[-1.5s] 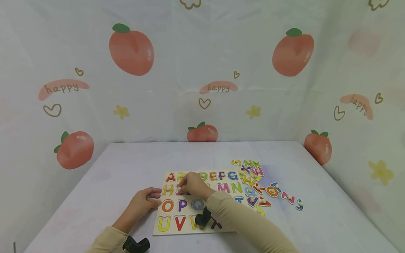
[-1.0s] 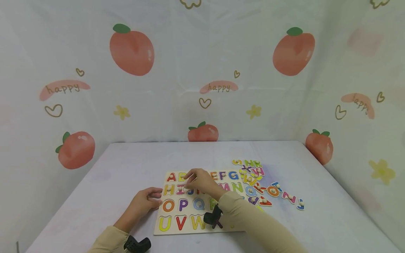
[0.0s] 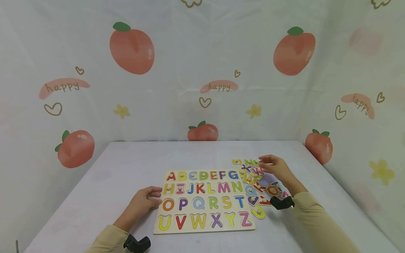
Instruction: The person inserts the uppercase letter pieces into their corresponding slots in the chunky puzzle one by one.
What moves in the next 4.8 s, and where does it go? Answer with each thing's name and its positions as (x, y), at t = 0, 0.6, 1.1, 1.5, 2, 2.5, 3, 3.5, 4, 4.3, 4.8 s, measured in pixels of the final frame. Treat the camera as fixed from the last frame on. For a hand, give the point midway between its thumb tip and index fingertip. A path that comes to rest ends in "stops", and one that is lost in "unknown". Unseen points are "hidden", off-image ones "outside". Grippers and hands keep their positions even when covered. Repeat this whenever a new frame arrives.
blue letter J piece: (300, 205) (300, 205) (300, 205) (301, 204) (301, 204) (300, 200) (271, 178) (230, 173) (201, 182) (192, 187) (190, 189)
right hand: (258, 162) (278, 175) (296, 190) (297, 202) (299, 206) (298, 199) (268, 178) (228, 172) (198, 182) (191, 186) (188, 190)

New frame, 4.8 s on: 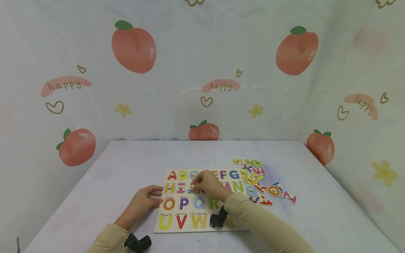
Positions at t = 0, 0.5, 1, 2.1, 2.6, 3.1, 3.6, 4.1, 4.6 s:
red letter K piece: (261, 188) (261, 188) (261, 188) (261, 188) (261, 188) (261, 188) (260, 187) (260, 187) (245, 174)
right hand: (189, 189) (189, 190) (188, 189) (234, 166) (250, 166) (257, 184) (256, 190) (258, 188) (243, 176)

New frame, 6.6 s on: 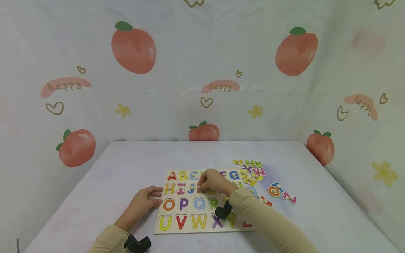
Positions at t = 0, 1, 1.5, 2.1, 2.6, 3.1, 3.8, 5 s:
yellow letter L piece: (258, 179) (258, 179) (258, 179) (258, 179) (257, 178) (257, 178) (247, 172) (212, 186)
right hand: (196, 190) (223, 171) (248, 167) (256, 176) (256, 178) (257, 179) (246, 172) (208, 190)

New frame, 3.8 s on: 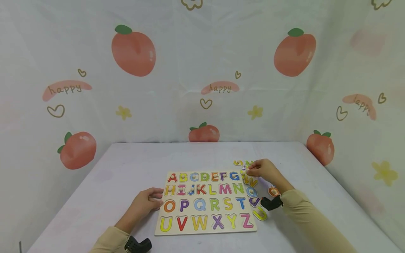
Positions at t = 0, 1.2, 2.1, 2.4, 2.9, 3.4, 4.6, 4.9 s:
yellow letter L piece: (247, 173) (212, 187) stops
right hand: (246, 173) (208, 191) (208, 192) (208, 192) (208, 190) (227, 170) (260, 173) (261, 175)

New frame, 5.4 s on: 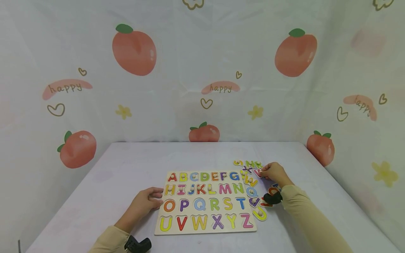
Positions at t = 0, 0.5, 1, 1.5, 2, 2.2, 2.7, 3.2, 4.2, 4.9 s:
pink letter M piece: (259, 173) (260, 171) (252, 166) (235, 173) (225, 179) (224, 182) (224, 186) (224, 188) stops
right hand: (261, 175) (262, 173) (252, 167) (233, 175) (225, 180) (223, 182) (222, 186) (223, 188) stops

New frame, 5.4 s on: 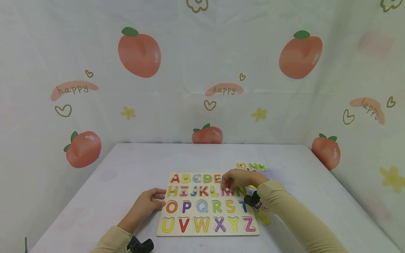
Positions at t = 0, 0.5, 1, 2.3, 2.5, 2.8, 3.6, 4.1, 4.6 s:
green letter N piece: (253, 166) (253, 166) (253, 166) (253, 166) (253, 167) (252, 166) (251, 162) (241, 184) (240, 191)
right hand: (224, 193) (228, 182) (247, 168) (252, 166) (252, 167) (252, 167) (248, 164) (241, 185) (239, 192)

